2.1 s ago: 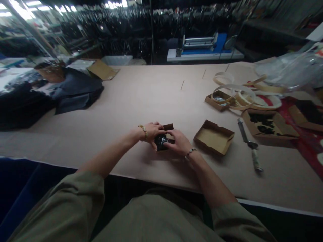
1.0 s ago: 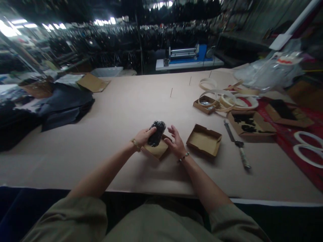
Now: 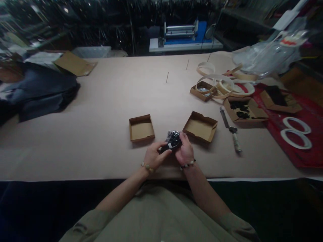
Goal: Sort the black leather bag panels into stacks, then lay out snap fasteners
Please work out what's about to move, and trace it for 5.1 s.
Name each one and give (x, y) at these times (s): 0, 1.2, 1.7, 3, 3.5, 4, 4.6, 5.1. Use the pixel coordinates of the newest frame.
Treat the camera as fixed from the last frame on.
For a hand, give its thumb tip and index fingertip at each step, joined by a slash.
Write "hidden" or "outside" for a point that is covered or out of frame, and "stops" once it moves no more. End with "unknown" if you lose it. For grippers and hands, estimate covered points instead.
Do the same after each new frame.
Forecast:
small clear plastic bag: (171, 142) (167, 146) (171, 155) (177, 157) (180, 155) (175, 154) (174, 152) (178, 148)
left hand: (170, 151)/(168, 145) (166, 159)/(161, 150) (163, 155)/(161, 148) (179, 147)/(174, 152) (182, 145)/(173, 148) (175, 142)/(170, 147) (168, 143)/(164, 143) (176, 134)/(177, 134)
right hand: (180, 132)/(181, 133) (171, 138)/(169, 133) (176, 154)/(175, 150) (178, 147)/(177, 149) (181, 147)/(180, 148) (181, 147)/(184, 148) (177, 144)/(175, 141) (172, 146)/(176, 135)

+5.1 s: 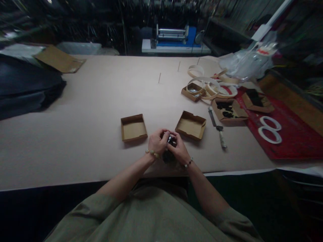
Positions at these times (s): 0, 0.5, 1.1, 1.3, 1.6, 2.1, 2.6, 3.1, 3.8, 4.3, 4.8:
small clear plastic bag: (170, 145) (179, 134) (174, 145) (172, 145) (173, 137) (171, 149) (166, 153) (167, 147) (159, 147) (159, 147) (165, 152)
smaller bunch of black snap fasteners: hidden hidden hidden hidden hidden hidden hidden (183, 129) (167, 126) stops
left hand: (168, 132)/(169, 133) (185, 132)/(185, 126) (172, 130)/(170, 133) (172, 129)/(169, 130) (169, 121)/(170, 124) (166, 148)/(161, 153) (164, 162)/(157, 162) (168, 152)/(159, 154) (150, 141)/(151, 136) (139, 133)/(140, 128) (161, 151)/(171, 139)

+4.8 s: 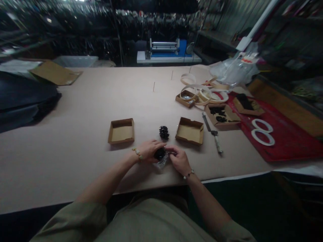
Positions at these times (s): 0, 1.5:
small brown cardboard box: (122, 131) (122, 121)
small clear plastic bag: (161, 161) (185, 154)
larger bunch of black snap fasteners: (159, 153) (148, 139)
left hand: (157, 160)/(167, 146) (124, 134)/(126, 134)
right hand: (172, 155)/(165, 150) (200, 142)/(198, 137)

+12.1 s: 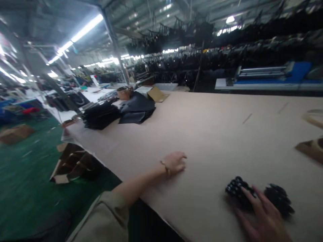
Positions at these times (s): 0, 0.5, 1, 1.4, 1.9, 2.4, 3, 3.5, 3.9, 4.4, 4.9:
larger bunch of black snap fasteners: (239, 191) (238, 190) (237, 190) (236, 190) (241, 193) (260, 175) (261, 177) (266, 184) (270, 187) stops
smaller bunch of black snap fasteners: (279, 200) (279, 200) (279, 200) (279, 200) (279, 200) (279, 200) (279, 200) (279, 200) (279, 200) (274, 167) (263, 168)
bunch of black leather panels: (137, 109) (137, 108) (146, 117) (169, 140) stops
single black snap fastener: hidden hidden hidden hidden hidden hidden hidden (257, 154) (308, 164) (304, 167) (304, 167)
left hand: (183, 166)/(185, 156) (151, 114)/(148, 107) (158, 123)/(158, 121) (214, 183)/(211, 168) (239, 197)/(240, 188) unknown

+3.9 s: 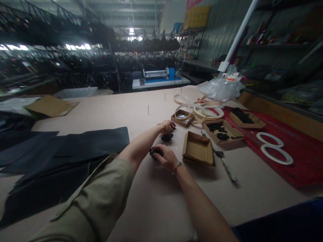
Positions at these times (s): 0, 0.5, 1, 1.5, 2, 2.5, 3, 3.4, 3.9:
smaller bunch of black snap fasteners: (167, 137) (157, 137) (155, 140) (155, 140) (139, 149) (139, 169) (139, 170) (138, 174) (139, 175)
single black snap fastener: hidden hidden (168, 133) (167, 127) stops
left hand: (172, 130)/(174, 126) (158, 141)/(160, 136) (168, 132)/(169, 131) (168, 124)/(165, 124) (143, 144)/(141, 143) (140, 173)/(138, 167) (133, 165)/(135, 161) (135, 170)/(137, 165) (142, 143)/(144, 141)
right hand: (154, 154)/(153, 150) (160, 139)/(157, 140) (167, 135)/(164, 136) (154, 158)/(156, 146) (162, 158)/(161, 147) (134, 174)/(133, 163) (137, 163)/(139, 161) (133, 169)/(137, 168) (164, 135)/(164, 135)

